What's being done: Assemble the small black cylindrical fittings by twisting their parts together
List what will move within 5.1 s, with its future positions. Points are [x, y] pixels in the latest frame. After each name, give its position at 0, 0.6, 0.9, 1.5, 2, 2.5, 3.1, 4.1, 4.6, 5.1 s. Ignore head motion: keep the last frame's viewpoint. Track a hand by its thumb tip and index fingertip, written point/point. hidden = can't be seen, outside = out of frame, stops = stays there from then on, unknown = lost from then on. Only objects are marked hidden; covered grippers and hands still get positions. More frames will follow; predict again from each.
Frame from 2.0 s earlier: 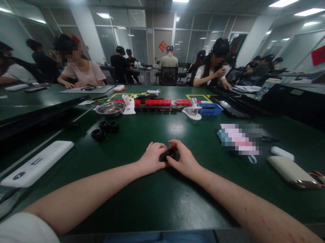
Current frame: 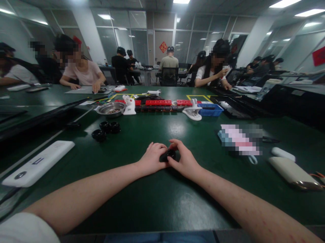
black cylindrical fitting: [170, 155] [170, 155] [170, 155] [170, 155] [170, 155] [170, 155] [170, 156] [169, 155] [157, 146] [121, 135]
left hand: [170, 164]/[170, 154] [169, 163]/[170, 154] [169, 163]/[170, 155] [169, 163]/[169, 153] [170, 163]/[169, 153] [169, 163]/[169, 153] [168, 163]/[169, 154] [169, 163]/[170, 153] [163, 151]/[154, 147] [127, 138]/[118, 139]

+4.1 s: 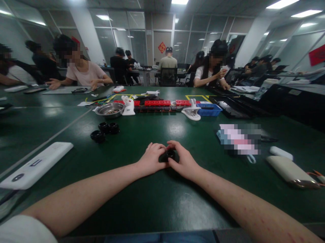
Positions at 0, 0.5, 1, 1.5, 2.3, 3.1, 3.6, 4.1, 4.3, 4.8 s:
black cylindrical fitting: [169, 155] [156, 146] [120, 135] [110, 136] [110, 136] [106, 136] [155, 131] [172, 132] stops
black cylindrical fitting: [104, 127] [104, 127] [104, 127] [104, 127] [104, 127] [103, 126] [152, 123] [163, 125] [163, 125] [161, 124]
black cylindrical fitting: [97, 136] [97, 136] [97, 136] [97, 136] [97, 136] [100, 135] [150, 130] [164, 132] stops
black cylindrical fitting: [113, 128] [113, 128] [113, 128] [113, 128] [113, 128] [107, 127] [156, 123] [172, 125] stops
left hand: [168, 163]/[169, 153] [162, 152]/[153, 148] [126, 138]/[117, 140] [133, 143]/[125, 134] [72, 125]/[83, 125] [98, 119]/[106, 120] [149, 116]/[151, 118] [157, 120]/[158, 119] [158, 128]/[158, 119] [162, 129]/[161, 117]
right hand: [170, 159]/[167, 144] [172, 155]/[172, 138] [172, 158]/[171, 142] [172, 157]/[170, 143] [151, 142]/[151, 135] [114, 122]/[119, 120] [158, 120]/[160, 118] [177, 119]/[177, 119] stops

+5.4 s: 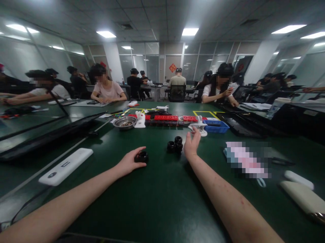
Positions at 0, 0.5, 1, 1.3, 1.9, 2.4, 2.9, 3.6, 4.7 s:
black cylindrical fitting: [142, 157] [175, 173] stops
left hand: [144, 165]/[145, 148] [180, 188]/[178, 174] [176, 187]/[177, 173] [178, 188]/[176, 175] [176, 186]/[176, 173] [176, 186]/[177, 172] [176, 186]/[178, 171] [176, 187]/[177, 172] [176, 188]/[176, 174]
right hand: [188, 132]/[192, 127] [171, 177]/[174, 163] [179, 182]/[171, 159] [172, 176]/[174, 156] [176, 176]/[171, 159] [178, 177]/[170, 162] [177, 177]/[170, 161] [178, 175]/[171, 161] [173, 175]/[173, 161]

